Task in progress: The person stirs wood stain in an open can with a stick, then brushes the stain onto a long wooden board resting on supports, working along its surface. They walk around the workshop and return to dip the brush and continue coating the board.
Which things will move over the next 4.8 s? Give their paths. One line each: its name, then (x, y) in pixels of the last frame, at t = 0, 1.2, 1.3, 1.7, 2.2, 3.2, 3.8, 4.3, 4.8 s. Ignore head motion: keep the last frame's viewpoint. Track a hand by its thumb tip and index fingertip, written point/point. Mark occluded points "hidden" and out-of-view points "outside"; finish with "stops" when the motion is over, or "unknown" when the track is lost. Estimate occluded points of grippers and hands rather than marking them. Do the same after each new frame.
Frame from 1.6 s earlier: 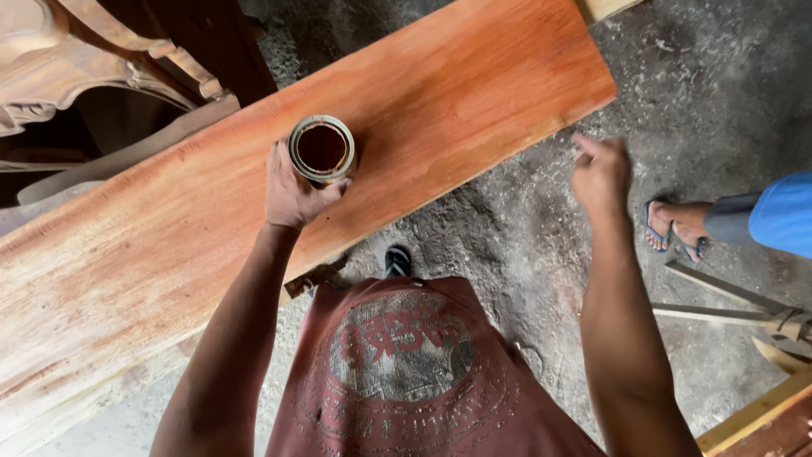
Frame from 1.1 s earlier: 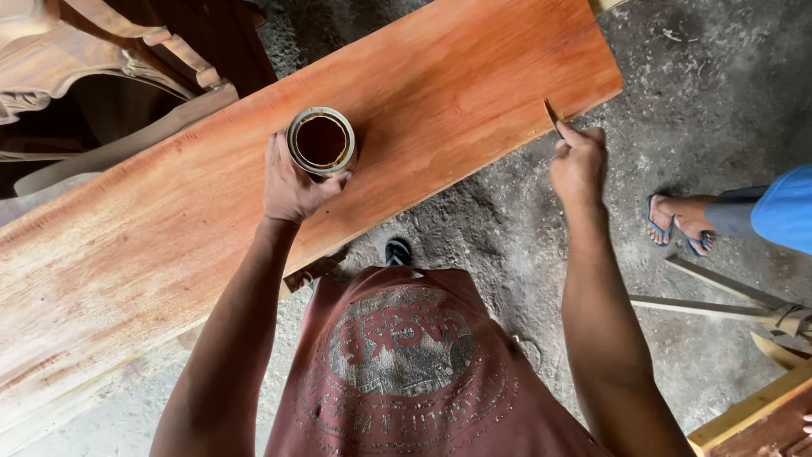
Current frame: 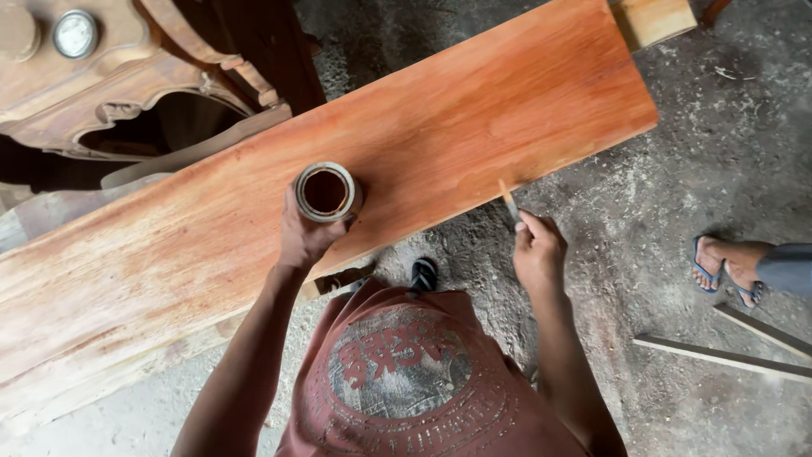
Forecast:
open yellow can of wood stain: (327, 193) (364, 130) (365, 132) (368, 130) (366, 130) (365, 131) (366, 128) (272, 186) (210, 275)
small flat paintbrush: (513, 207) (576, 28) (579, 26) (575, 37) (573, 35) (602, 20) (552, 41) (575, 126) (456, 216)
left hand: (349, 215)/(312, 175) (393, 155)/(355, 116) (394, 157)/(355, 119) (395, 156)/(358, 118) (395, 155)/(359, 120) (397, 155)/(358, 118) (393, 155)/(359, 118) (309, 207)/(253, 174) (246, 288)/(200, 265)
right hand: (522, 227)/(521, 214) (587, 45)/(580, 24) (592, 45)/(582, 25) (588, 54)/(580, 39) (580, 49)/(579, 42) (595, 43)/(591, 29) (576, 42)/(565, 29) (581, 143)/(575, 130) (465, 234)/(459, 217)

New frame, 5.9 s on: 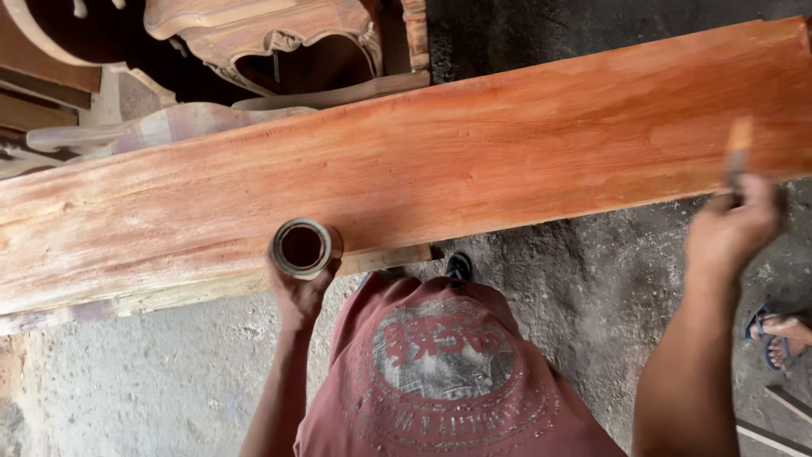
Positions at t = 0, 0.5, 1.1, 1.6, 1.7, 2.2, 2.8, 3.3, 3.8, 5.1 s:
open yellow can of wood stain: (303, 248) (366, 207) (379, 208) (373, 201) (376, 199) (356, 194) stops
small flat paintbrush: (736, 160) (441, 209) (373, 199) (399, 217) (395, 223) (502, 238) (501, 199) (495, 194) (515, 198) (510, 236)
left hand: (337, 259)/(286, 233) (374, 230)/(339, 176) (374, 236)/(358, 176) (370, 231)/(352, 168) (370, 229)/(354, 168) (367, 223)/(335, 166) stops
right hand: (744, 178)/(744, 171) (473, 232)/(465, 211) (374, 227)/(375, 201) (422, 226)/(415, 213) (419, 232)/(413, 219) (506, 260)/(510, 240) (507, 230)/(506, 206) (493, 224)/(499, 208) (507, 227)/(506, 212) (496, 268)/(496, 250)

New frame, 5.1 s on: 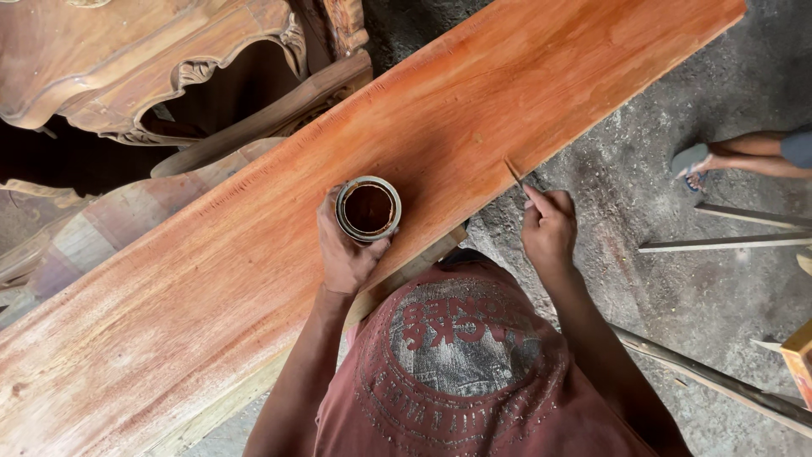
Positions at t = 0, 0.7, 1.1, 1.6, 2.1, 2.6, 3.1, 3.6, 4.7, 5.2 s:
open yellow can of wood stain: (368, 209) (372, 203) (385, 161) stops
small flat paintbrush: (519, 179) (491, 111) (427, 71) (432, 82) (418, 83) (435, 73) (425, 71) (427, 78) (448, 65) (420, 103)
left hand: (395, 232)/(337, 187) (395, 224)/(342, 181) (403, 187)/(354, 141) stops
right hand: (519, 213)/(513, 197) (508, 128)/(499, 115) (449, 77)/(432, 68) (450, 94)/(441, 77) (427, 86)/(425, 85) (448, 89)/(431, 71) (431, 72)/(428, 64) (442, 91)/(424, 79) (449, 84)/(433, 64) (445, 106)/(422, 91)

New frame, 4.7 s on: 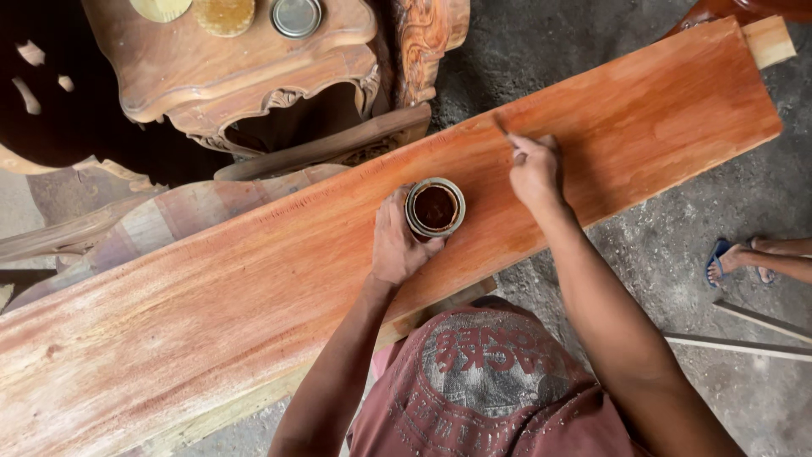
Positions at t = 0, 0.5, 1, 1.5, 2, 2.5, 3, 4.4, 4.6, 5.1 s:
open yellow can of wood stain: (434, 208) (437, 207) (441, 203) (440, 201) (442, 204) (438, 194) (424, 192) (427, 178) stops
small flat paintbrush: (506, 133) (475, 161) (449, 193) (449, 193) (453, 209) (466, 188) (466, 188) (478, 170) stops
left hand: (442, 235)/(410, 186) (444, 236)/(407, 182) (444, 234)/(412, 180) (444, 227)/(419, 175) (442, 229)/(422, 177) (440, 225)/(410, 171) (440, 223)/(403, 172) (451, 201)/(398, 161) stops
right hand: (504, 149)/(492, 130) (498, 168)/(479, 151) (480, 204)/(465, 185) (461, 204)/(456, 192) (468, 210)/(464, 211) (495, 190)/(489, 181) (493, 190)/(488, 179) (499, 175)/(496, 160) stops

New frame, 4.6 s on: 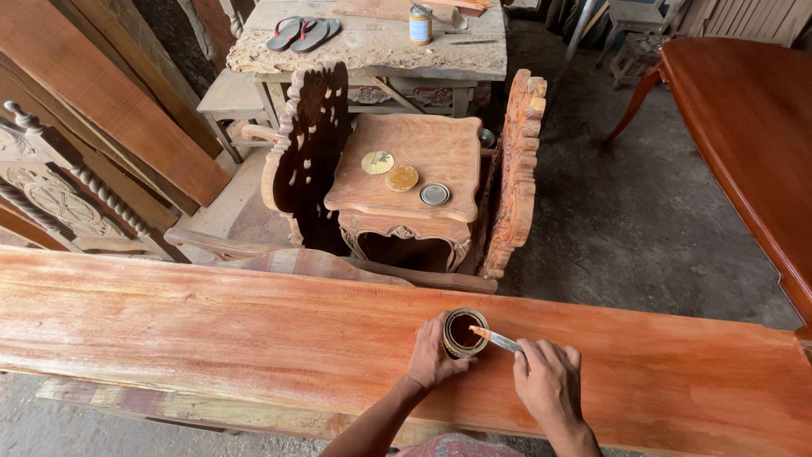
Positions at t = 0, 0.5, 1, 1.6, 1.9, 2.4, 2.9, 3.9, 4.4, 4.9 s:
small flat paintbrush: (502, 341) (505, 343) (505, 344) (505, 345) (507, 346) (505, 344) (505, 345) (503, 344) (516, 350) (569, 356)
right hand: (518, 354)/(521, 341) (518, 355)/(523, 342) (519, 357)/(524, 344) (518, 360)/(522, 347) (520, 360)/(524, 348) (518, 357)/(523, 345) (518, 360)/(523, 348) (517, 359)/(523, 348) (527, 363)/(532, 349) (578, 369)/(582, 362)

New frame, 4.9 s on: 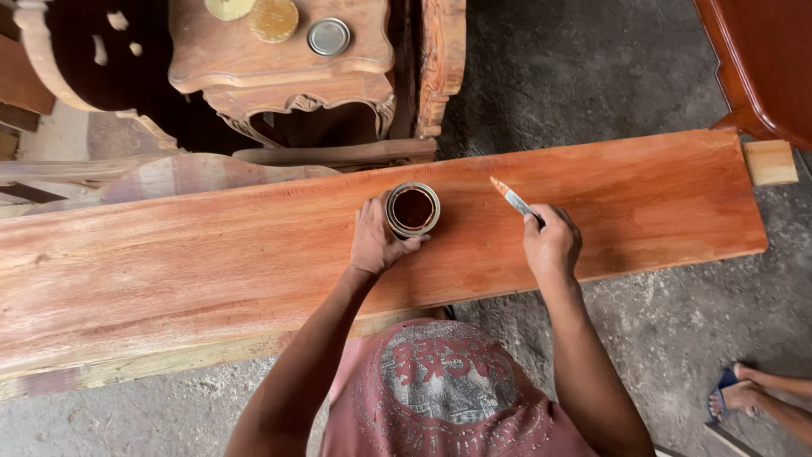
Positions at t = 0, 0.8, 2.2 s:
small flat paintbrush: (518, 203) (508, 187) (503, 191)
right hand: (528, 214)/(531, 207) (524, 199)/(516, 182) (511, 202)/(506, 188)

